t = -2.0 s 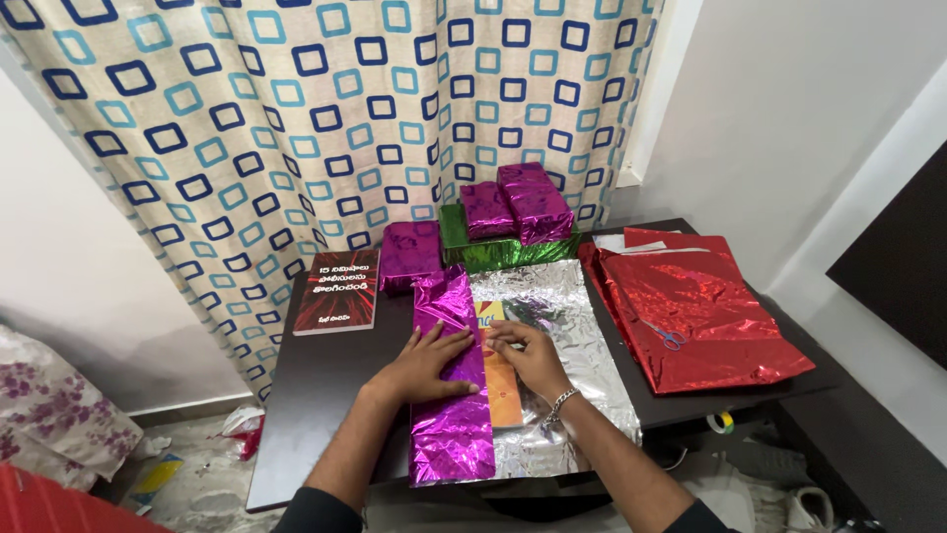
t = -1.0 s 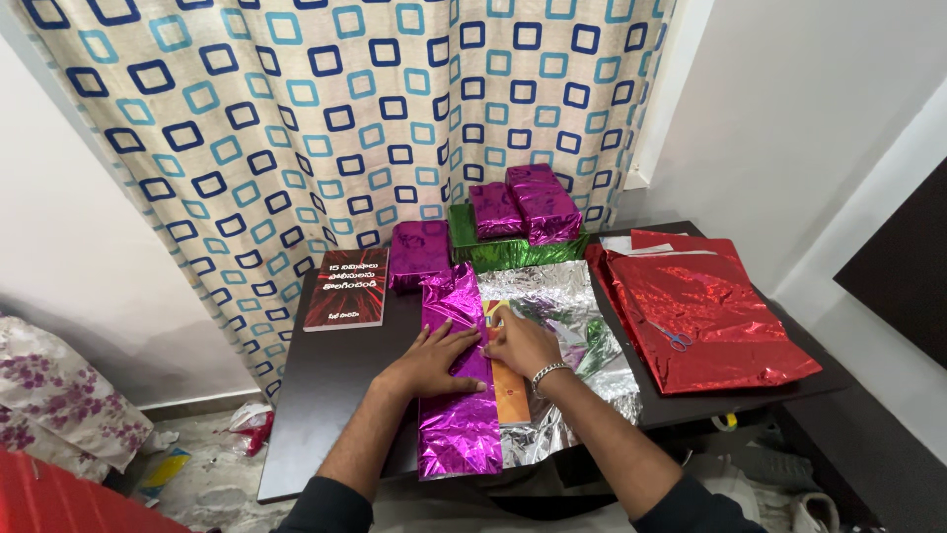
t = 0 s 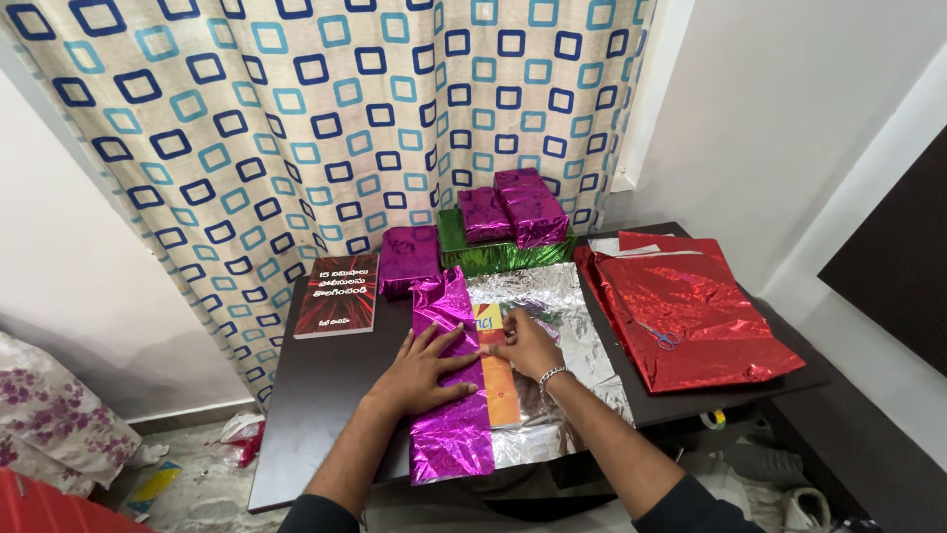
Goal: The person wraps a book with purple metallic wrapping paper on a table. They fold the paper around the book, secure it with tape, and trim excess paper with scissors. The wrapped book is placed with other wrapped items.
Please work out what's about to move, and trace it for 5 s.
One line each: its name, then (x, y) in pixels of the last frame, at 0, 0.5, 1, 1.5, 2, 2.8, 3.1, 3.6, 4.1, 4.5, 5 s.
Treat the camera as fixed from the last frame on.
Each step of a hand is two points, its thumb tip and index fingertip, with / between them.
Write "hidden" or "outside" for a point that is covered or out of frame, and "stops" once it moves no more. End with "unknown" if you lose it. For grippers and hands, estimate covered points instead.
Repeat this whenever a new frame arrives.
purple metallic wrapping paper with silver backing: (516, 370) (519, 374) (517, 376) (516, 374) (484, 388) (480, 396) (460, 389) (448, 398) stops
orange and yellow book: (497, 366) (498, 366) (495, 367) (498, 368) (516, 380) (514, 388) (488, 362) hidden hidden hidden hidden
left hand: (473, 394)/(477, 355) (451, 363)/(452, 338) (494, 387)/(474, 345) (501, 387)/(492, 354) (502, 385)/(481, 342) (426, 270)/(442, 269) (376, 288)/(384, 286) (376, 402)/(371, 389) (358, 372)/(359, 348) (369, 319)/(363, 304) (448, 477)/(494, 394)
right hand: (486, 352)/(508, 328) (486, 381)/(504, 346) (558, 366)/(597, 329) (574, 358)/(582, 348) (515, 351)/(516, 336) (566, 445)/(588, 427) (557, 395)/(563, 376) (539, 440)/(543, 425) (535, 466)/(547, 451) (544, 465)/(538, 441) (558, 400)/(547, 366)

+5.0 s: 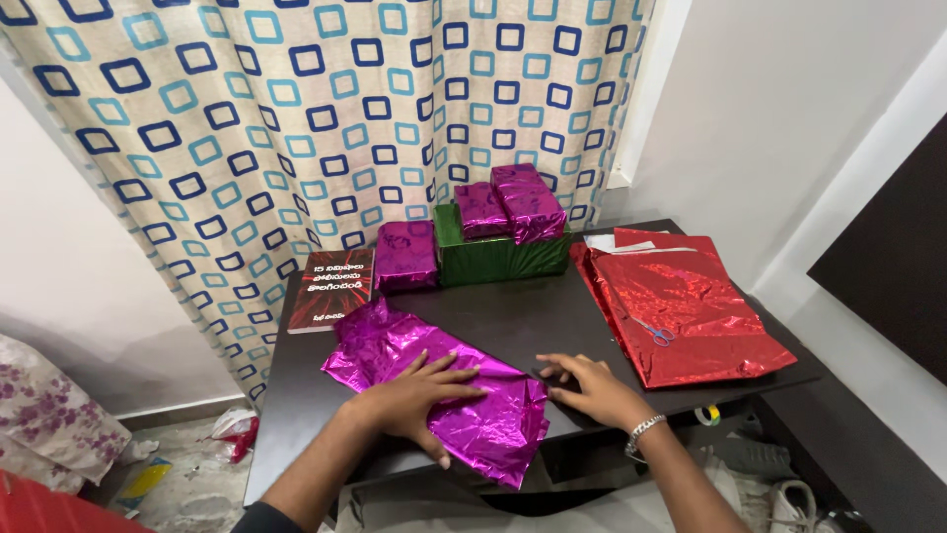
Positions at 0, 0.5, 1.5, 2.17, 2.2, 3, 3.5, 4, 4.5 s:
purple metallic wrapping paper with silver backing: (441, 391) (443, 360) (449, 354) (444, 350) (444, 350) (462, 349) stops
left hand: (442, 474)/(487, 390) (475, 422)/(487, 360) (487, 409)/(480, 350) (475, 406)/(475, 358) (470, 407)/(473, 356) (446, 391)/(435, 356) (383, 317)/(349, 316) (348, 319)/(318, 307) (474, 401)/(455, 335)
right hand: (550, 395)/(539, 361) (543, 346)/(529, 326) (546, 328)/(543, 318) (547, 318)/(553, 312) (546, 319)/(551, 313) (440, 363)/(434, 328) (447, 376)/(444, 341) (444, 399)/(444, 340) (489, 397)/(481, 346)

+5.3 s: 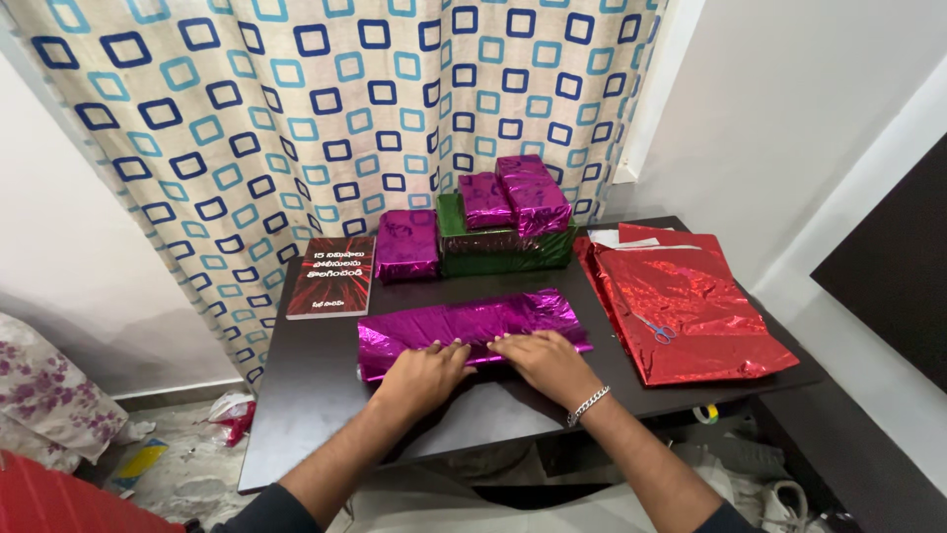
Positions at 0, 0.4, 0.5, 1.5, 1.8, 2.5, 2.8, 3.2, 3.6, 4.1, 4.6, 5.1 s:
left hand: (472, 373)/(461, 346) (462, 349)/(473, 324) (458, 342)/(474, 318) (483, 387)/(475, 349) (481, 381)/(473, 353) (482, 382)/(480, 327) (478, 387)/(479, 328) (506, 385)/(510, 325) (511, 377)/(509, 325) stops
right hand: (513, 364)/(494, 345) (517, 334)/(501, 323) (519, 327)/(505, 318) (526, 380)/(522, 358) (506, 382)/(497, 331) (505, 377)/(494, 348) (503, 378)/(495, 362) (513, 376)/(504, 367) (664, 374)/(666, 360) (722, 407)/(719, 402) (715, 403)/(712, 406) (717, 406)/(708, 414)

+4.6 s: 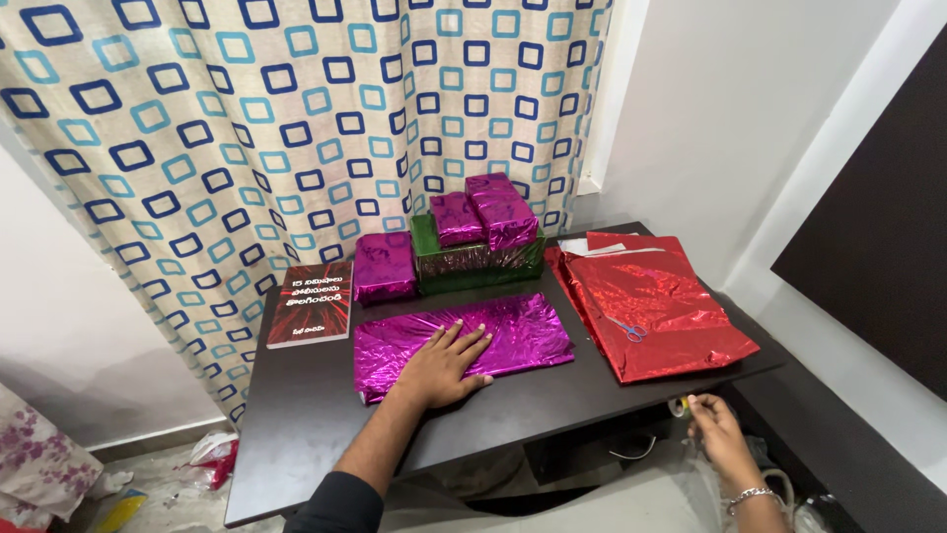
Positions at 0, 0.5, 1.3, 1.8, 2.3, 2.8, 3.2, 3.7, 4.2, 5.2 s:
small roll of clear tape: (679, 406) (692, 415) (554, 361) (505, 376) (503, 374) (505, 373) (501, 373) stops
left hand: (490, 380)/(488, 334) (490, 382)/(487, 336) (489, 385)/(498, 356) (489, 375)/(491, 354) (484, 364)/(486, 361) (478, 354)/(480, 357) (482, 368)/(472, 354) (489, 380)/(467, 352) stops
right hand: (689, 395)/(687, 399) (691, 398)/(684, 407) (554, 357)/(548, 353) (503, 376)/(505, 364) (499, 390)/(508, 354) (495, 388)/(517, 365) (494, 388)/(516, 358) (580, 333)/(593, 329) (630, 343)/(637, 333) (635, 327)/(638, 327)

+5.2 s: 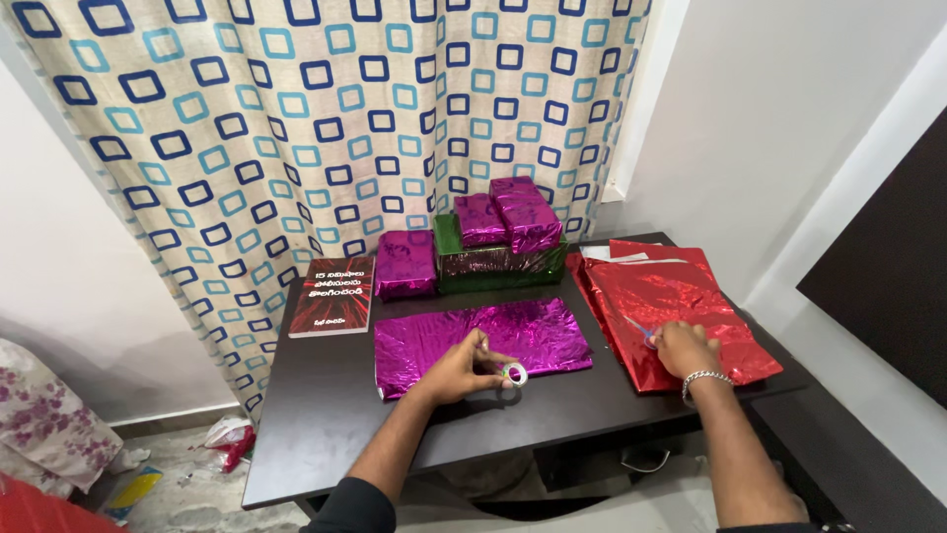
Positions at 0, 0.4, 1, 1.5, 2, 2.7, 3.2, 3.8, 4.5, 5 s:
small blue-handled scissors: (644, 332) (637, 331) (566, 329) (523, 359) (515, 361) (547, 336) (642, 331) stops
right hand: (656, 337)/(658, 338) (645, 342)/(650, 334) (567, 347)/(585, 335) (539, 377)/(548, 348) (533, 377)/(538, 348) (546, 351)/(554, 339) (652, 335)/(658, 331) (509, 369)/(511, 356) (503, 374)/(507, 367) (505, 374)/(510, 370)

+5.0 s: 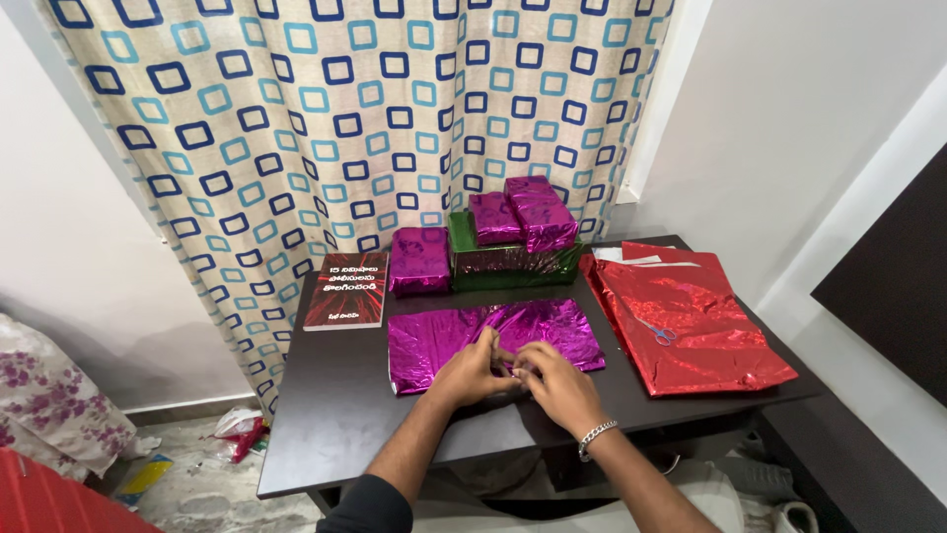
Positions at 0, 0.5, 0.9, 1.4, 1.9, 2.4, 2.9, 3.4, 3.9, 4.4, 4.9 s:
small roll of clear tape: (521, 376) (557, 371) (704, 424) (700, 429) stops
left hand: (521, 384)/(497, 346) (524, 382)/(498, 345) (524, 376)/(498, 348) (526, 375)/(497, 350) (525, 374)/(498, 350) (505, 367)/(517, 333) (498, 373)/(525, 327) (503, 380)/(530, 341) (506, 382)/(534, 345) (520, 375)/(528, 335) (502, 386)/(504, 340)
right hand: (517, 372)/(521, 368) (564, 355)/(561, 355) (717, 403)/(715, 401) (708, 425)/(709, 416) (698, 419)/(715, 397) (702, 418)/(724, 410) (660, 365)/(673, 358) (534, 359)/(539, 334) (535, 358)/(542, 331) (538, 359)/(538, 349) (538, 361)/(538, 353)

